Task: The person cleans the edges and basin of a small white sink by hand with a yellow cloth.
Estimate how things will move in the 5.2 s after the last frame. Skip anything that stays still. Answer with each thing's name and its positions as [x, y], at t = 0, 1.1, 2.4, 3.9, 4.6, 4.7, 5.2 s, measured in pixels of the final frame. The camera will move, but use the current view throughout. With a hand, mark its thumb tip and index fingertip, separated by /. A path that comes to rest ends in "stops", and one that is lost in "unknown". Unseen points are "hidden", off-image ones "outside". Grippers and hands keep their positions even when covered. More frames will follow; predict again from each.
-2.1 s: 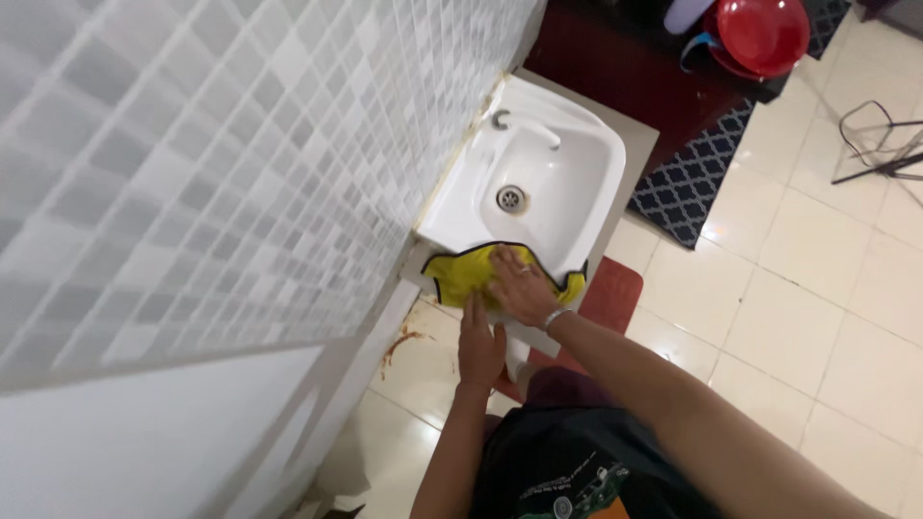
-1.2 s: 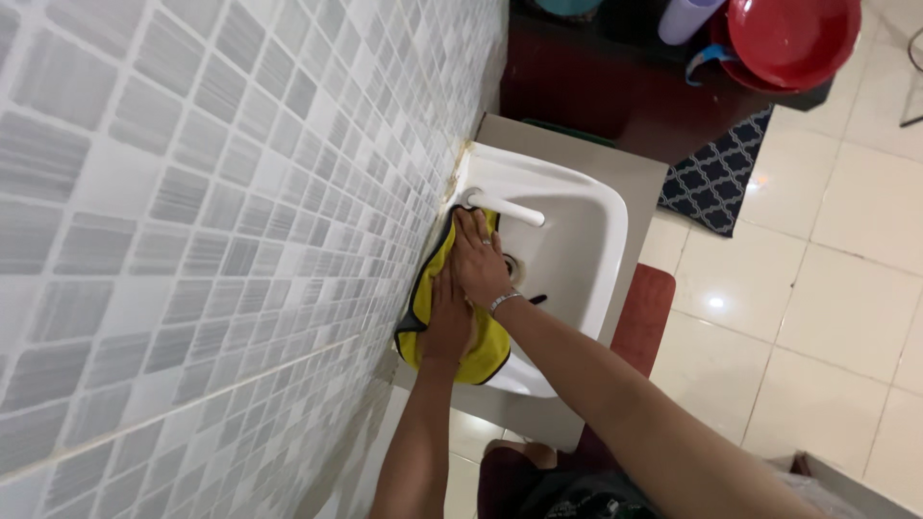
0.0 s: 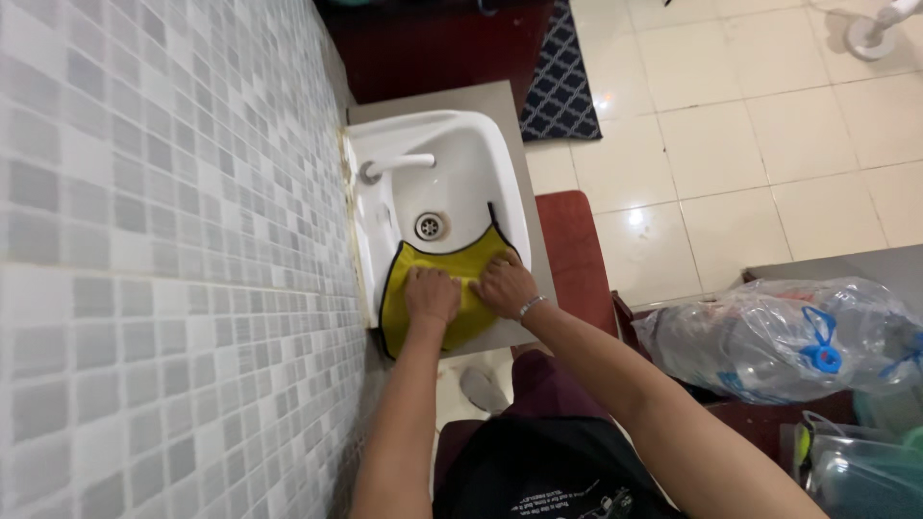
yellow cloth with black trim: [451, 288] [453, 216] [502, 225] [528, 192] [525, 215] [525, 215] [522, 223]
left hand: [459, 279]/[444, 281] [461, 220]/[432, 198] [514, 216]/[486, 195] [549, 256]/[520, 225] [537, 268]/[513, 250] [531, 263]/[508, 248] [546, 249]/[509, 226]
right hand: [472, 286]/[491, 284] [462, 213]/[452, 177] [571, 235]/[565, 203] [571, 147]/[563, 120] [567, 255]/[565, 249] [580, 261]/[584, 242] [577, 229]/[573, 201]

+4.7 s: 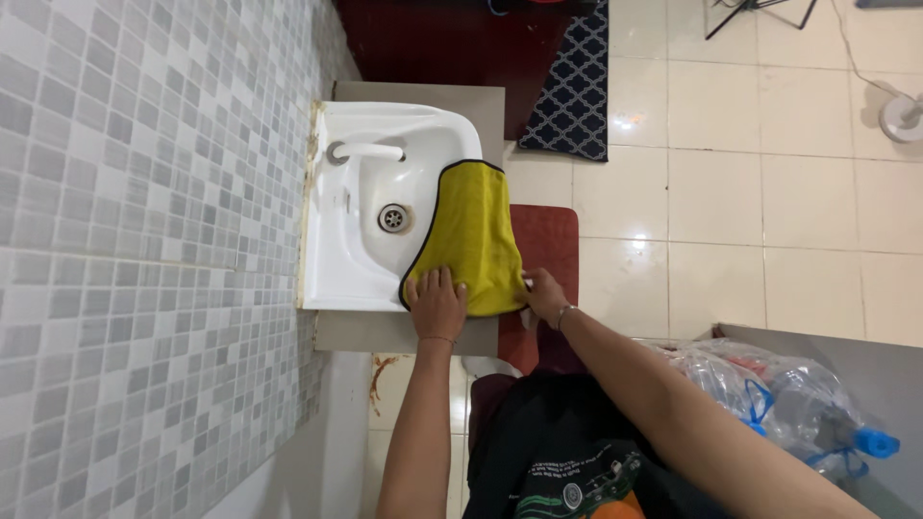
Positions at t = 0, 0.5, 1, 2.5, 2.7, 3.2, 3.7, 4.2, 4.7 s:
yellow cloth with black trim: [472, 238] [462, 245] [463, 223] [457, 200] [423, 198] [403, 199] [439, 190] [491, 188] [483, 192]
left hand: [461, 286]/[444, 266] [480, 275]/[449, 246] [490, 246]/[444, 220] [452, 217]/[430, 239] [416, 218]/[383, 236] [396, 217]/[358, 225] [450, 209]/[431, 229] [524, 241]/[485, 237] [465, 209]/[447, 214]
right hand: [517, 294]/[527, 276] [516, 263]/[518, 234] [479, 202]/[455, 198] [455, 179]/[443, 166] [419, 178]/[394, 165] [400, 177]/[365, 168] [447, 165]/[437, 160] [527, 154]/[491, 144] [464, 153]/[460, 156]

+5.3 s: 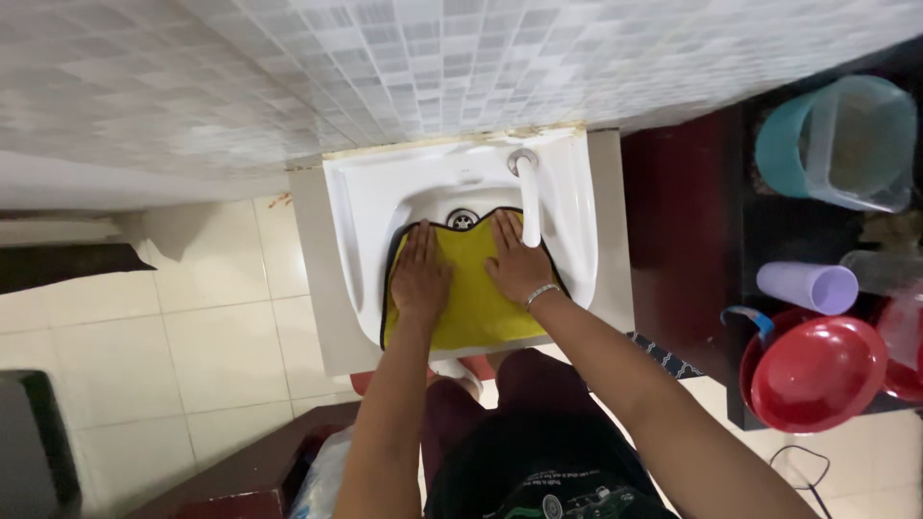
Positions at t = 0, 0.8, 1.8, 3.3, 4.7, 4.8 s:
yellow cloth with black trim: [467, 285] [471, 274] [459, 253] [483, 357] [487, 354] [489, 345]
left hand: [450, 262]/[429, 225] [446, 254]/[432, 220] [453, 258]/[447, 227] [464, 400]/[460, 358] [461, 367]/[466, 337] [464, 368]/[467, 335]
right hand: [486, 261]/[497, 217] [498, 251]/[496, 206] [484, 263]/[478, 213] [505, 388]/[493, 347] [524, 372]/[510, 336] [531, 365]/[512, 327]

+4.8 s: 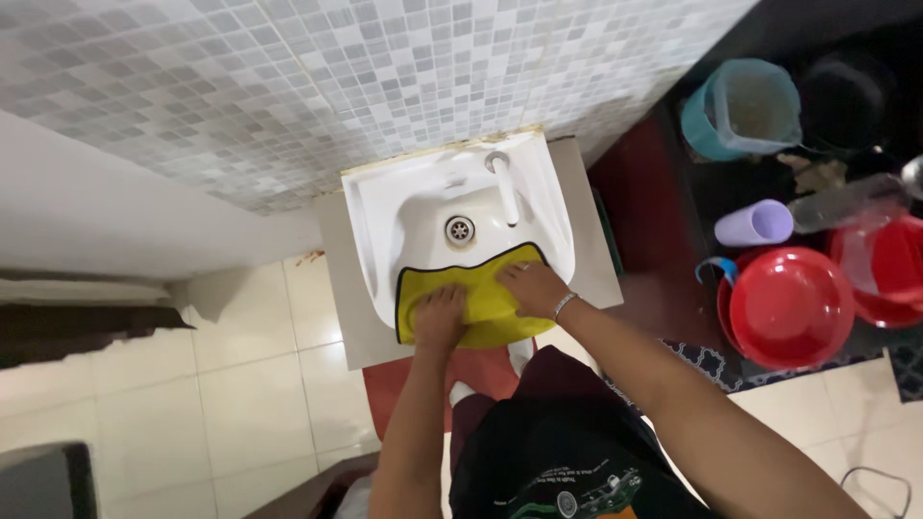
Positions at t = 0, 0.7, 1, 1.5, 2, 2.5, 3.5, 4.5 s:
yellow cloth with black trim: [482, 298] [477, 284] [477, 292] [475, 301] [446, 300] [415, 260] [398, 286] [401, 318]
left hand: [463, 323]/[462, 290] [460, 304]/[465, 272] [456, 311]/[464, 275] [388, 357]/[375, 327] [341, 373]/[330, 348] [328, 309]/[323, 285] [299, 305]/[308, 286] [377, 340]/[397, 319]
right hand: [521, 312]/[499, 280] [516, 299]/[494, 261] [510, 313]/[493, 266] [443, 327]/[428, 289] [389, 303]/[422, 266] [367, 216]/[432, 206] [357, 274]/[382, 234] [418, 317]/[437, 308]

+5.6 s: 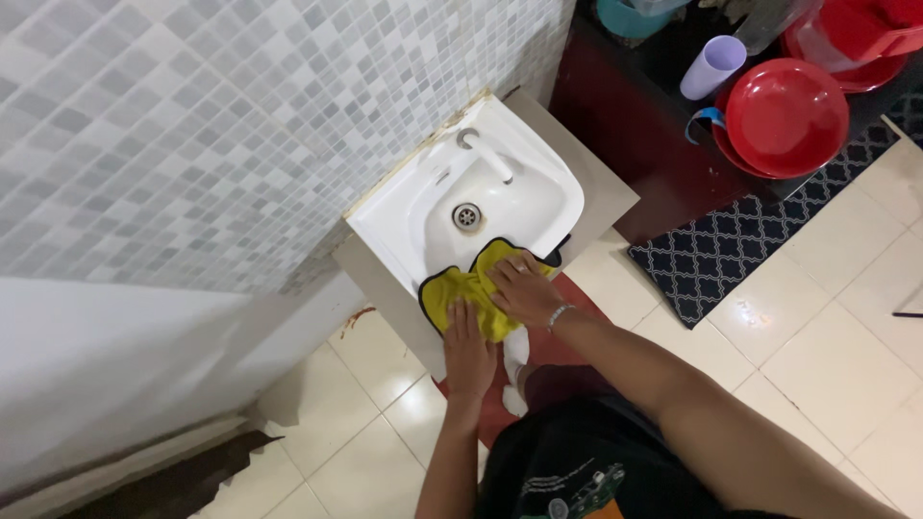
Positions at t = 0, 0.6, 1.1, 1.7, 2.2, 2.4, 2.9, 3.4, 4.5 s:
yellow cloth with black trim: [483, 290] [522, 255] [533, 178] [528, 185] [523, 253] [515, 256] [498, 234] [456, 206] [496, 269]
left hand: [488, 338]/[469, 303] [517, 313]/[499, 278] [544, 207]/[524, 203] [543, 221]/[515, 217] [515, 289]/[482, 275] [504, 290]/[473, 278] [478, 260]/[474, 268] [444, 206]/[416, 194] [503, 289]/[472, 270]
right hand: [495, 297]/[490, 273] [561, 251]/[557, 216] [527, 161]/[508, 126] [545, 172]/[517, 134] [558, 253]/[548, 219] [555, 249]/[545, 216] [508, 218]/[510, 205] [449, 197]/[433, 173] [499, 270]/[492, 254]

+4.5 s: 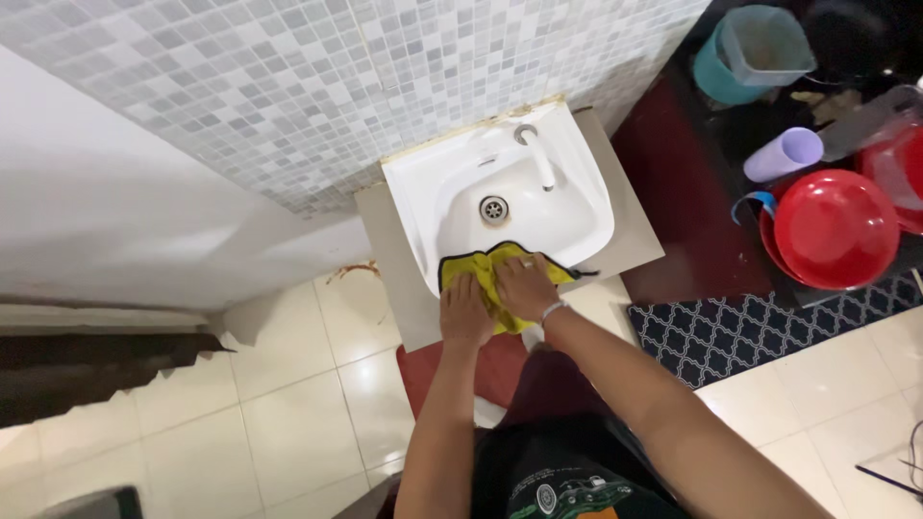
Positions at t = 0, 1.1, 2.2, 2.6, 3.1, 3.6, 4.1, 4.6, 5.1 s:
yellow cloth with black trim: [496, 283] [402, 206] [400, 279] [395, 239] [442, 155] [429, 203] [458, 289] [556, 250] [536, 237]
left hand: [493, 303]/[473, 273] [373, 276]/[353, 263] [360, 278]/[364, 256] [338, 249]/[336, 232] [396, 178]/[394, 155] [426, 250]/[424, 228] [443, 331]/[450, 317] [507, 281]/[499, 254] [520, 230]/[507, 229]
right hand: [498, 284]/[498, 267] [383, 195]/[427, 161] [397, 298]/[416, 268] [385, 217]/[424, 204] [466, 139]/[510, 142] [429, 221]/[446, 177] [464, 310]/[476, 276] [565, 249]/[580, 228] [524, 233]/[530, 215]

